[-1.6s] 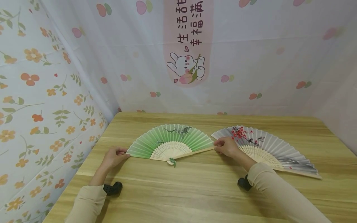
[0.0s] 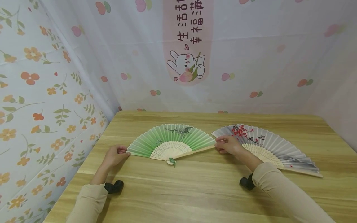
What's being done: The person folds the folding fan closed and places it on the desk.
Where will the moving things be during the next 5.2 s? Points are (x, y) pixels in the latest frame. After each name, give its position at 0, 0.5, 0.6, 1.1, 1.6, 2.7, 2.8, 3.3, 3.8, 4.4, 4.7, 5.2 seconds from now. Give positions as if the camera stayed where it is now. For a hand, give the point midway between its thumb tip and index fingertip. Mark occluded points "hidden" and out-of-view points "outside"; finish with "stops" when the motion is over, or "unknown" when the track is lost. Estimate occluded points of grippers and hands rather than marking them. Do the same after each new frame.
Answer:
green folding fan: (171, 141) (171, 141) (171, 141) (171, 142) (172, 142) (172, 143) (172, 143) (172, 142) (174, 141) (178, 137) (180, 135) (182, 134)
left hand: (129, 153) (129, 152) (129, 151) (130, 152) (130, 152) (130, 153) (130, 153) (130, 151) (131, 149) (133, 143) (134, 141) (134, 140)
right hand: (217, 143) (217, 143) (217, 143) (217, 144) (217, 144) (218, 143) (219, 143) (220, 144) (223, 145) (230, 143) (234, 141) (236, 141)

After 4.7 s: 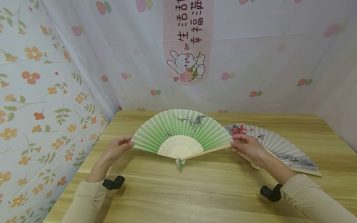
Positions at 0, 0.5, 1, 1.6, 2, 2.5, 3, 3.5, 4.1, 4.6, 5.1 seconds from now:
green folding fan: (180, 134) (182, 133) (185, 132) (187, 132) (189, 132) (190, 135) (191, 136) (191, 138) (192, 140) (192, 142) (193, 143)
left hand: (134, 141) (134, 139) (136, 138) (138, 136) (140, 135) (143, 135) (145, 135) (147, 135) (150, 134) (152, 134) (155, 133)
right hand: (234, 140) (236, 140) (240, 139) (241, 136) (242, 135) (241, 134) (240, 132) (239, 131) (238, 130) (237, 130) (234, 128)

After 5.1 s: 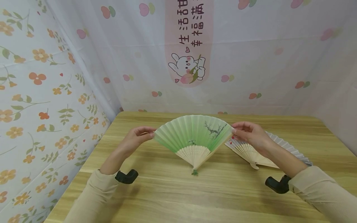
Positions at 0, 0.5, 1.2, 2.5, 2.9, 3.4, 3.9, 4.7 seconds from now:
left hand: (157, 133) (159, 133) (161, 131) (163, 125) (163, 123) (166, 125) stops
right hand: (234, 129) (232, 128) (229, 125) (222, 122) (219, 121) (217, 122) stops

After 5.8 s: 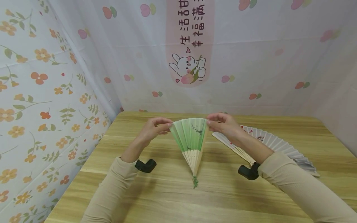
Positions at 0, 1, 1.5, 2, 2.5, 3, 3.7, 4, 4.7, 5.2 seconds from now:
left hand: (174, 124) (177, 124) (178, 124) (179, 124) (181, 131) (183, 131) (187, 130) (189, 130) (192, 129) (192, 128)

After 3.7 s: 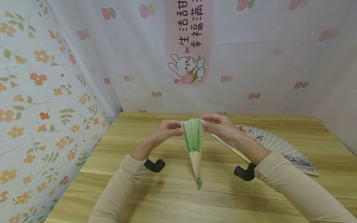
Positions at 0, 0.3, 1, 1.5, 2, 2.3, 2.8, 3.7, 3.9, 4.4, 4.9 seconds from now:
left hand: (187, 130) (188, 130) (191, 129) (192, 128) (192, 128) (193, 128) (193, 127) (195, 125) (195, 125) (196, 125) (193, 125)

